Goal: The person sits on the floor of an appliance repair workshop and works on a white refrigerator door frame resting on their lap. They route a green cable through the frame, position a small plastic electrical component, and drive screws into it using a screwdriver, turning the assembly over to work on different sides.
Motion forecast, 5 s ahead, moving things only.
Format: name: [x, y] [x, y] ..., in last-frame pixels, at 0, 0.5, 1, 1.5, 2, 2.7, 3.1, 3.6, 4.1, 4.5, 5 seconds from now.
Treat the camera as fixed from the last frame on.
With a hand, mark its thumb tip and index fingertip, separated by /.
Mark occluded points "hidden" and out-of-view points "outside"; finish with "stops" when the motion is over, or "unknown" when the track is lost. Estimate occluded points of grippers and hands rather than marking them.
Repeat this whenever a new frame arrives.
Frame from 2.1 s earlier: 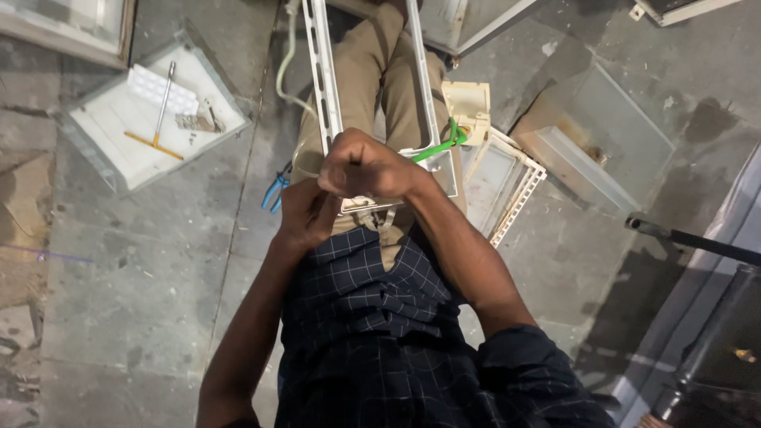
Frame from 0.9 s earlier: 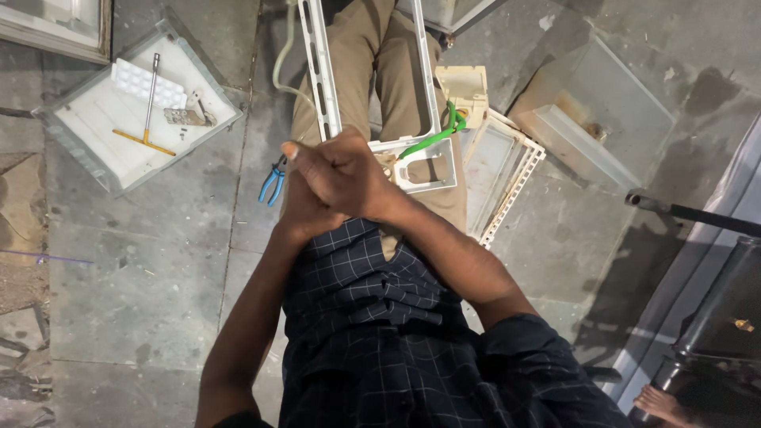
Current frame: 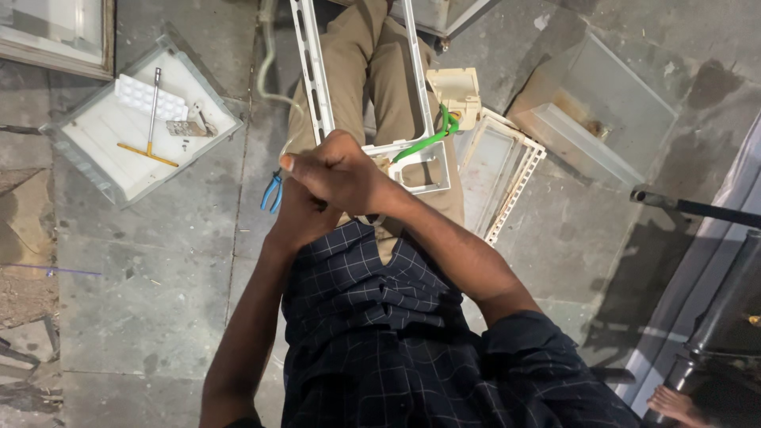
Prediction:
white plastic refrigerator frame: [369, 105] [378, 105] [341, 109] [339, 104] [348, 108] [340, 89] [345, 98] [345, 91] [346, 95] [343, 103] [342, 101]
green cable: [430, 140] [430, 140] [430, 140] [430, 140] [430, 140] [430, 140] [430, 140] [430, 140] [430, 140] [424, 155] [425, 143]
long grey cable: [263, 71] [263, 71] [263, 71] [263, 71] [263, 71] [263, 71] [263, 71] [321, 30] [481, 94] [483, 70] [470, 107]
green-handled screwdriver: hidden hidden [311, 186] hidden hidden hidden [313, 192] [379, 178] [451, 163] [461, 166] [475, 165]
left hand: [341, 198]/[337, 193] [343, 185]/[336, 178] [319, 191]/[317, 197] [319, 186]/[317, 191] [330, 191]/[289, 161] [312, 188]/[320, 166] [324, 181]/[323, 169] [344, 174]/[334, 157] [380, 188]/[360, 153] [408, 182]/[370, 158] [404, 194]/[367, 166]
right hand: [293, 163]/[324, 194] [295, 150]/[318, 190] [260, 170]/[309, 197] [259, 167]/[307, 181] [260, 164]/[293, 192] [464, 153]/[462, 184] [337, 175]/[337, 142] [335, 157]/[343, 142] [416, 162]/[418, 154] [437, 148]/[424, 118] [470, 112]/[448, 125]

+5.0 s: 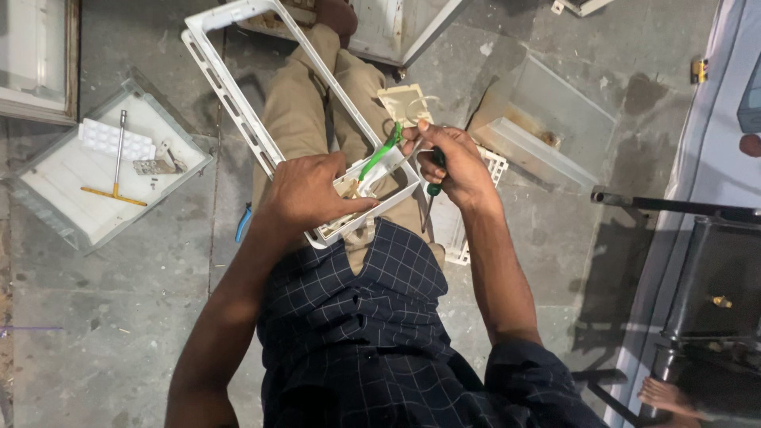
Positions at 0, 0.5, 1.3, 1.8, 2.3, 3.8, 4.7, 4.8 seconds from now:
white plastic refrigerator frame: [304, 122] [306, 125] [303, 118] [314, 115] [314, 110] [320, 116] [303, 116] [302, 114]
cream plastic cover plate: [405, 106] [405, 106] [405, 106] [405, 106] [454, 149] [447, 148] [438, 151] [441, 145]
green cable: [383, 151] [387, 152] [385, 151] [382, 154] [387, 170] stops
long grey cable: [422, 117] [428, 113] [440, 92] [454, 73] [434, 91] stops
green-handled screwdriver: [436, 172] [440, 188] [446, 200] [425, 160] [435, 192] [441, 213] hidden hidden
left hand: [372, 205]/[334, 182] [369, 212]/[340, 181] [363, 212]/[351, 175] [353, 210]/[355, 171] [347, 203]/[340, 179] [341, 161]/[349, 161] [323, 111]/[337, 129] [343, 127]/[346, 140]
right hand: [425, 124]/[407, 138] [431, 144]/[415, 131] [432, 145]/[434, 134] [406, 149]/[398, 129] [416, 179]/[414, 165] [416, 167]/[425, 163] [436, 174]/[447, 175] [438, 178]/[448, 178]

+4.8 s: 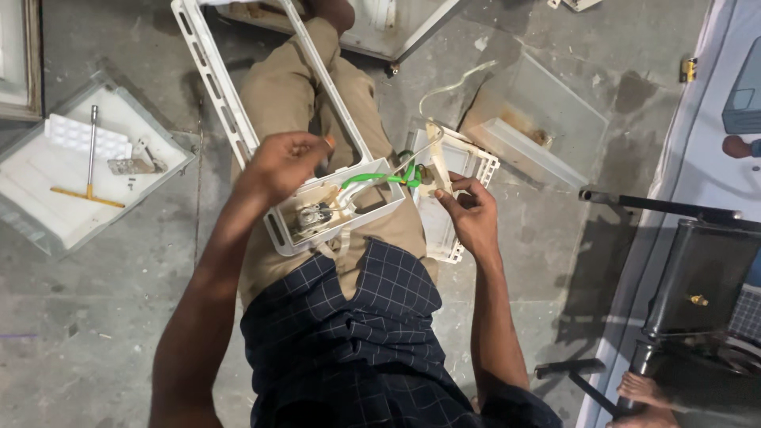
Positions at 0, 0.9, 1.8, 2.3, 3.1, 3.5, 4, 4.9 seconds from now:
white plastic refrigerator frame: [293, 125] [284, 105] [293, 110] [292, 110] [294, 114] [292, 110] [289, 110] [286, 119]
cream plastic cover plate: [439, 159] [412, 161] [326, 134] [419, 90] [431, 99] [400, 93] [351, 123] [326, 148]
green cable: [385, 177] [382, 178] [349, 186] [379, 167] [390, 165] [378, 158] [361, 180] [341, 180]
long grey cable: [428, 95] [421, 91] [334, 71] [382, 71] [438, 81] [432, 78] [424, 75] [395, 91]
green-handled screwdriver: hidden hidden hidden [423, 188] [437, 199] hidden hidden hidden
left hand: [336, 140]/[339, 151] [363, 190]/[356, 177] [324, 175]/[307, 184] [350, 172]/[319, 162] [354, 173]/[354, 167] [355, 177]/[353, 171] [362, 163]/[346, 157] [306, 196]/[257, 114]
right hand: [434, 188]/[444, 189] [420, 196]/[429, 193] [355, 175]/[362, 157] [422, 140]/[424, 138] [435, 147]/[437, 146] [415, 141]/[421, 137] [381, 169]/[384, 155] [356, 186]/[361, 163]

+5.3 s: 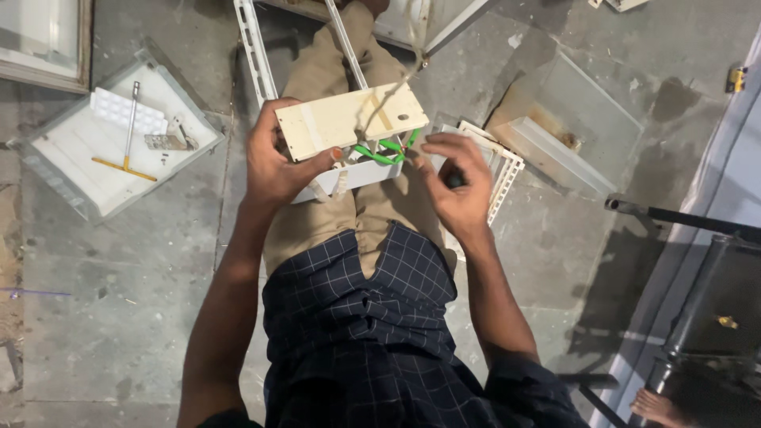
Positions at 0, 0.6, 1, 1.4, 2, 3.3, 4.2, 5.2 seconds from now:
green cable: [385, 152] [379, 140] [384, 142] [399, 157] [366, 154] [377, 146] [370, 136] [371, 136]
green-handled screwdriver: [453, 177] [424, 154] hidden hidden hidden hidden hidden hidden
left hand: [338, 152]/[306, 108] [325, 137]/[295, 98] [331, 140]/[298, 99] [337, 154]/[302, 106] [336, 144]/[303, 111] [350, 147]/[317, 104] [335, 157]/[315, 108] [328, 166]/[311, 113]
right hand: [416, 162]/[423, 144] [395, 152]/[397, 124] [394, 153]/[404, 142] [379, 156]/[385, 146] [386, 177]/[376, 158] [383, 161]/[381, 153] [374, 147]/[365, 128] [361, 143]/[371, 128]

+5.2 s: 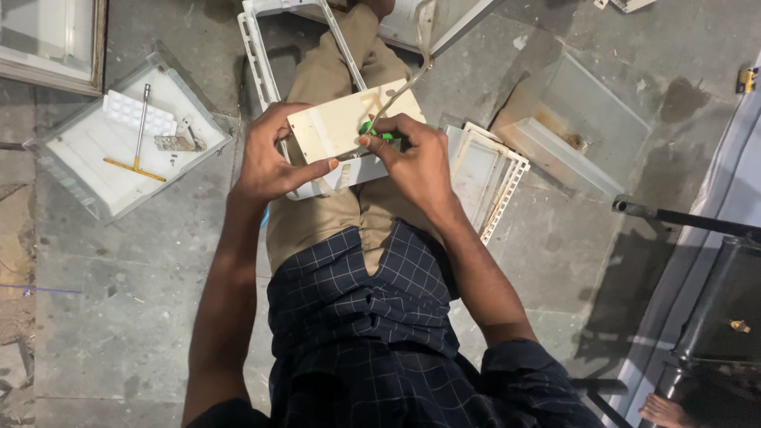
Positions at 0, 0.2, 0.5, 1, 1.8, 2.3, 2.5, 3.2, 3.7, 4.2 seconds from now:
white plastic refrigerator frame: [316, 95] [315, 96] [319, 97] [319, 97] [318, 100] [319, 103] [320, 104] [327, 94] [350, 96] [355, 101]
cream plastic cover plate: [356, 122] [353, 125] [353, 125] [338, 133] [338, 140] [337, 145] [338, 149] [341, 142] [373, 159] [372, 158]
green cable: [376, 133] [375, 139] [387, 146] [387, 146] [383, 159] [379, 162] [381, 167] [379, 166] [406, 189] [399, 192]
long grey cable: [424, 64] [423, 69] [409, 62] [409, 62] [409, 62] [409, 62] [428, 82] [515, 135] stops
left hand: [333, 164]/[316, 112] [329, 167]/[315, 113] [327, 169]/[313, 117] [319, 168]/[297, 124] [317, 164]/[295, 121] [291, 147]/[289, 134] [294, 153]/[279, 124] [285, 142]/[294, 121] [331, 163]/[337, 133] [383, 193]/[367, 134]
right hand: [366, 141]/[375, 126] [366, 152]/[368, 132] [420, 124]/[429, 94] [399, 130]/[398, 115] [393, 137]/[394, 123] [391, 150]/[394, 134] [392, 153]/[396, 141] [379, 167]/[389, 116] [408, 187]/[423, 137] [414, 196]/[425, 145]

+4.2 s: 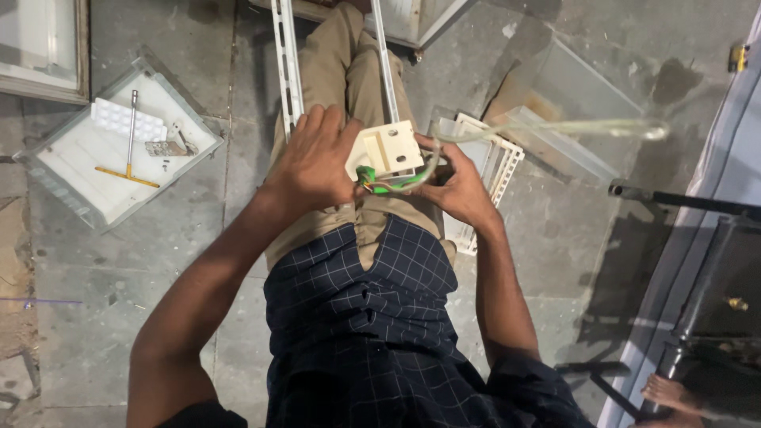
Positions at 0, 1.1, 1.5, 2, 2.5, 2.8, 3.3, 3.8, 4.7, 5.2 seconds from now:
cream plastic cover plate: [363, 155] [355, 164] [356, 164] [350, 163] stops
green cable: [390, 188] [382, 164] [381, 149] stops
long grey cable: [499, 130] [474, 121] [466, 96] stops
green-handled screwdriver: hidden [444, 142] [432, 178] [420, 179] [427, 170] [429, 167] [427, 161] [427, 162] [426, 163] hidden
left hand: [375, 189]/[356, 130] [364, 200]/[367, 135] [347, 193]/[358, 138] [334, 191]/[301, 144] [323, 211]/[300, 135] [326, 196]/[292, 125] [318, 179]/[293, 125] [301, 163]/[295, 135] [302, 163]/[301, 137] [292, 159]/[296, 131]
right hand: [407, 190]/[416, 138] [411, 135]/[408, 122] [395, 197]/[409, 132] [384, 193]/[393, 138] [391, 190]/[399, 134] [392, 189]/[398, 132] [393, 187]/[390, 130] [391, 190]/[386, 134] [388, 176]/[385, 144] [388, 192]/[391, 144]

